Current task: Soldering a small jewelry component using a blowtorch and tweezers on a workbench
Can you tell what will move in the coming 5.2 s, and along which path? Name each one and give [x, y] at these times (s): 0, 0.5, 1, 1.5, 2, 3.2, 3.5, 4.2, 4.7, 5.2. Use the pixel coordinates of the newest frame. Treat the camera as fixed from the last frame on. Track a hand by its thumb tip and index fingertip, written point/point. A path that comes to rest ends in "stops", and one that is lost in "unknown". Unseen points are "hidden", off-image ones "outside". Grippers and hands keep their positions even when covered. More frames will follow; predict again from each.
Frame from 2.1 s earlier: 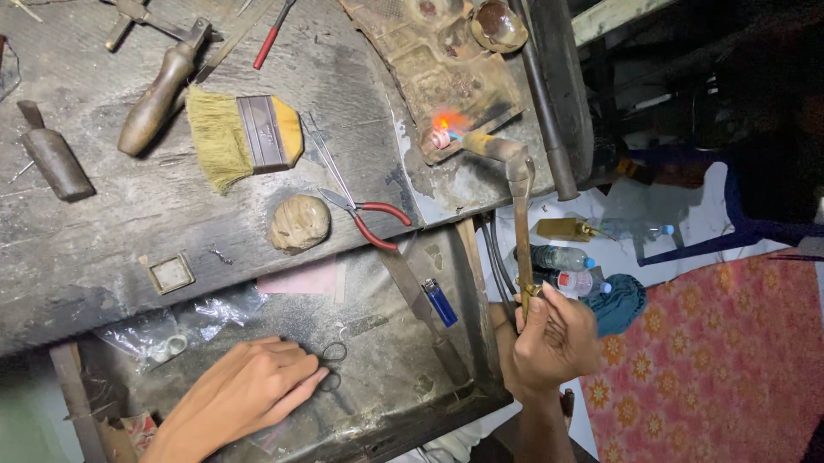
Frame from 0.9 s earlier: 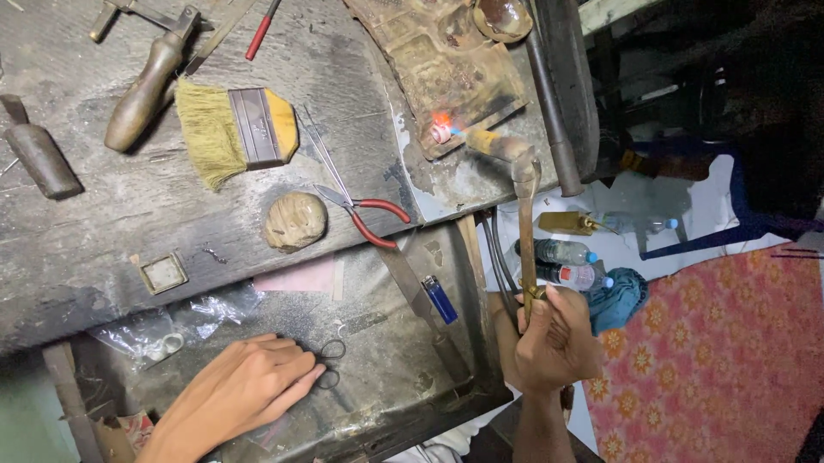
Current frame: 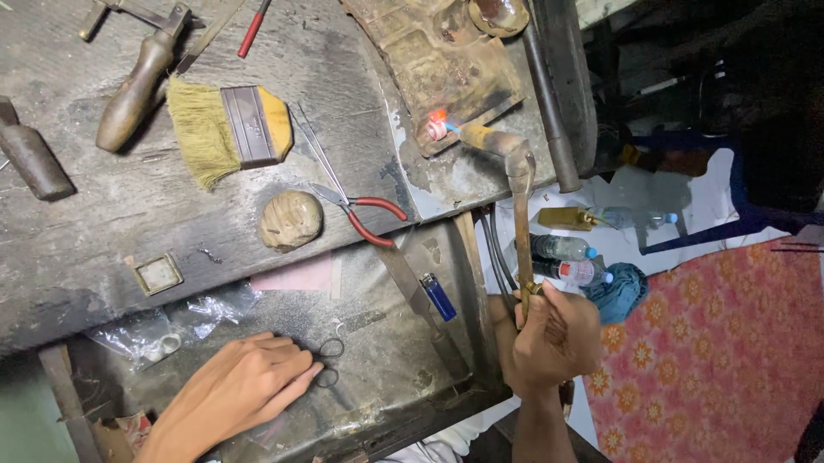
right hand: [543, 294]/[548, 287] [525, 293]/[544, 289] [535, 294]/[545, 288] [519, 288]/[540, 287] [544, 295]/[544, 289] [545, 296]/[547, 293] [541, 296]/[547, 290] [541, 295]/[544, 291] [540, 291]/[541, 286] [542, 288]/[541, 286]

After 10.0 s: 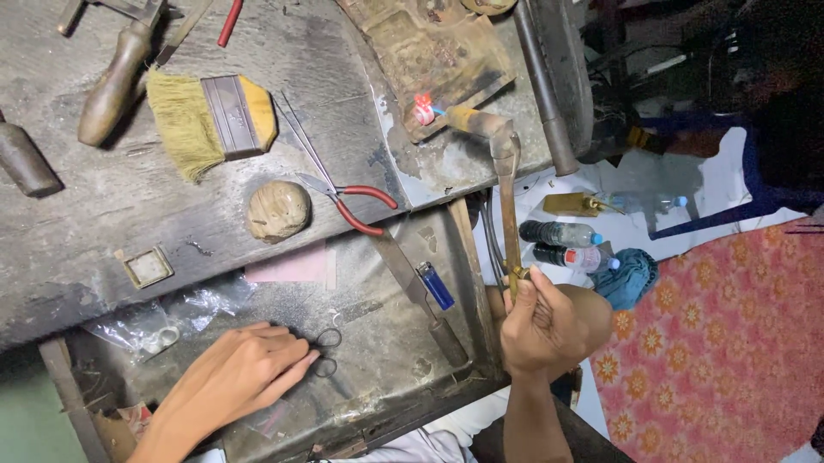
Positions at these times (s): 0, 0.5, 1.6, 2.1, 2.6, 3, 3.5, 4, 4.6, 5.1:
brass blowtorch: [509, 205] [504, 203] outside [580, 5] stops
metal tweezers: [304, 138] [304, 138] [304, 138] [297, 125] [486, 140] [470, 140] [441, 136] [439, 138] [431, 136] [415, 133]
silver ring with prong setting: [422, 113] [422, 113] [422, 113] [422, 113] [422, 113] [418, 116] [412, 90] stops
right hand: [531, 278]/[538, 274] [529, 275]/[537, 268] outside [341, 183]/[329, 155] [493, 143]/[497, 142] [471, 142]/[474, 142] [436, 134]/[445, 132] [428, 132]/[441, 129] [422, 130]/[433, 127] [411, 135]/[417, 136]

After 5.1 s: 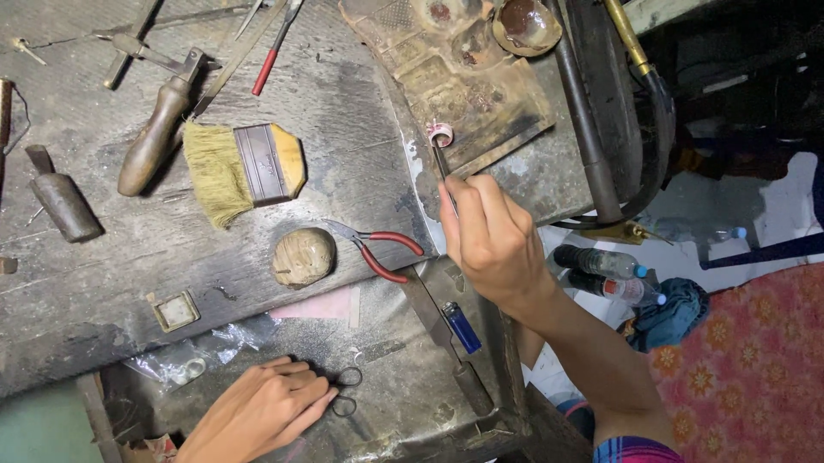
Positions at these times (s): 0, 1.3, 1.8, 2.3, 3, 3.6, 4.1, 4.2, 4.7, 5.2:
metal tweezers: [445, 180] [529, 139] [560, 147] [504, 169] [521, 158] [503, 195] [365, 293] [364, 302] [370, 327] [373, 343]
silver ring with prong setting: [440, 135] [464, 111] [474, 113] [470, 123] [470, 121] [438, 176] [267, 297] [274, 305] [282, 332] [285, 369]
left hand: [332, 397]/[307, 405] [330, 400]/[305, 409] [330, 401]/[305, 409] [329, 402]/[303, 410] [330, 401]/[304, 409] [329, 398]/[304, 408] [352, 365]/[341, 300] [356, 363]/[342, 313] [362, 379]/[352, 372] [348, 385]/[324, 408]
right hand: [441, 186]/[446, 189] [520, 132]/[522, 139] [551, 135]/[550, 143] [494, 158]/[505, 163] [505, 147]/[510, 157] [487, 187]/[482, 204] [331, 308]/[337, 314] [331, 320]/[335, 326] [338, 338]/[343, 359] [334, 362]/[338, 361]

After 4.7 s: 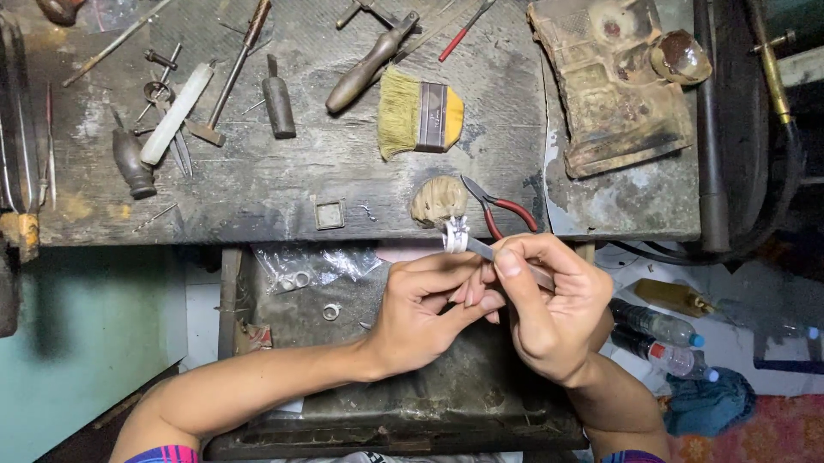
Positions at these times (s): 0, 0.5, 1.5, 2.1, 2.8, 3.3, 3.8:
metal tweezers: [510, 262] [514, 271] [494, 252] [495, 255] [655, 183] [660, 170] [664, 188]
silver ring with prong setting: [456, 235] [459, 261] [453, 263] [456, 267] [603, 153] stops
left hand: [499, 299]/[491, 292] [494, 296]/[464, 312] [487, 273]/[473, 285] [483, 274]/[482, 274] [489, 332]/[516, 288] [448, 324]/[518, 312] [450, 322]/[518, 312]
right hand: [507, 249]/[498, 272] [506, 263]/[499, 269] [497, 249]/[493, 257] [496, 253]/[493, 255] [648, 172]/[640, 183] [651, 165]/[652, 169] [656, 187]/[663, 191]

